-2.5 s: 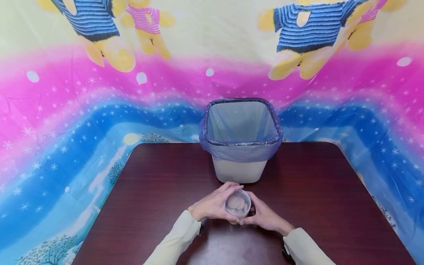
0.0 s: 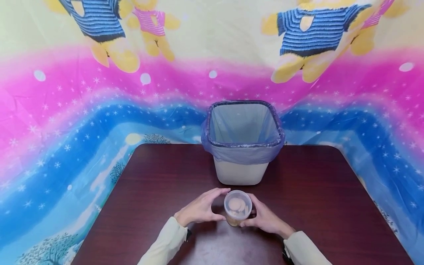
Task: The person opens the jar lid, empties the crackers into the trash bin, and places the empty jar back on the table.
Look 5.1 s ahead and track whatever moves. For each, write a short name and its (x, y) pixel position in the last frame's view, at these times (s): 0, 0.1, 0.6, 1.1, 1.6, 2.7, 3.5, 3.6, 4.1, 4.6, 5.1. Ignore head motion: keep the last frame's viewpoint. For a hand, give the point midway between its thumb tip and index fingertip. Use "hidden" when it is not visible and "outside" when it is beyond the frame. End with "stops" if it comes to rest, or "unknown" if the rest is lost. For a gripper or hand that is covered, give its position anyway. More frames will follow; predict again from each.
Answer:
left hand: (230, 206) (230, 204) (234, 203) (239, 205) (248, 208) (238, 206) (234, 204) (234, 203) (238, 205) (248, 209) (249, 208)

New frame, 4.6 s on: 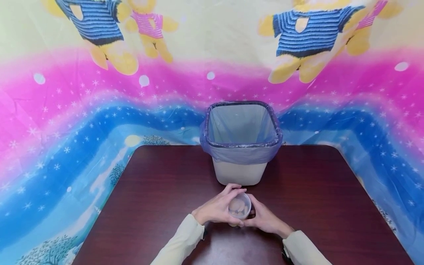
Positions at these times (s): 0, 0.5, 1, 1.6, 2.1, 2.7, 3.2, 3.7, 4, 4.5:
left hand: (247, 208) (247, 208) (247, 208) (239, 207) (234, 205) (241, 207) (243, 206) (242, 207) (242, 206) (238, 206)

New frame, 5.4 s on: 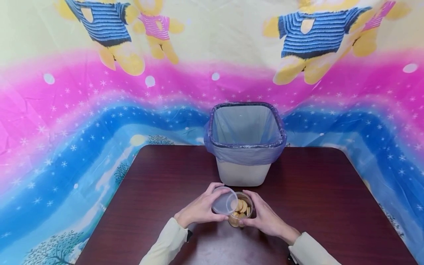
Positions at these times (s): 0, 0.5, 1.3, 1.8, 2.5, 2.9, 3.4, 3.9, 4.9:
round translucent jar lid: (224, 201) (218, 201) (205, 200) (195, 202) (180, 204) (175, 204) stops
left hand: (231, 206) (224, 203) (212, 202) (201, 205) (185, 204) (181, 205) (178, 205) (178, 205) (181, 187)
right hand: (243, 206) (244, 207) (244, 208) (244, 208) (244, 210) (244, 213) (245, 215) stops

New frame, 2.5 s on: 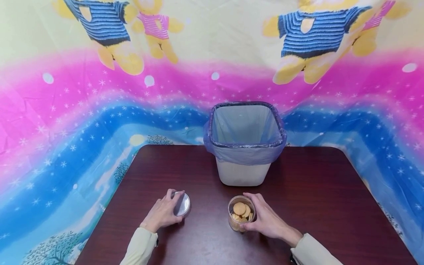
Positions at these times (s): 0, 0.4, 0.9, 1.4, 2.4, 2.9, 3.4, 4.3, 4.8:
left hand: (185, 204) (181, 205) (177, 205) (177, 205) (181, 187) (192, 168) (207, 142) (232, 126) (231, 128)
right hand: (244, 210) (244, 213) (244, 215) (245, 216) (245, 217) stops

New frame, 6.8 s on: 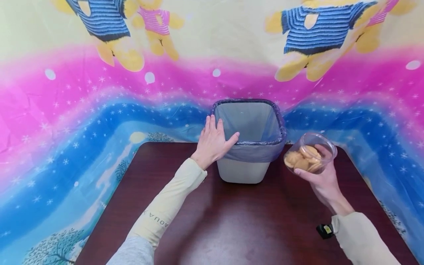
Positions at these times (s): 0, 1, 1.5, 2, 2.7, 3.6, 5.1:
clear plastic jar: (310, 155) (309, 117) (300, 113) (296, 116) (289, 117) (282, 118) (279, 117)
pile of crackers: (304, 159) (308, 125) (307, 119) (306, 119) (290, 122) (285, 122) (278, 125)
right hand: (308, 158) (314, 125) (308, 117) (303, 118) (296, 118) (291, 118) (286, 116)

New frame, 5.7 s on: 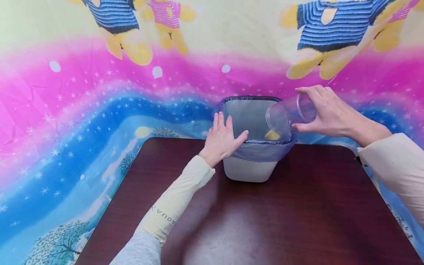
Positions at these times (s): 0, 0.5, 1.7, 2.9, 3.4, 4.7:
clear plastic jar: (291, 113) (291, 114) (302, 125) (307, 136) (302, 141) (290, 149)
right hand: (298, 110) (296, 112) (308, 126) (311, 140) (303, 145) (290, 154)

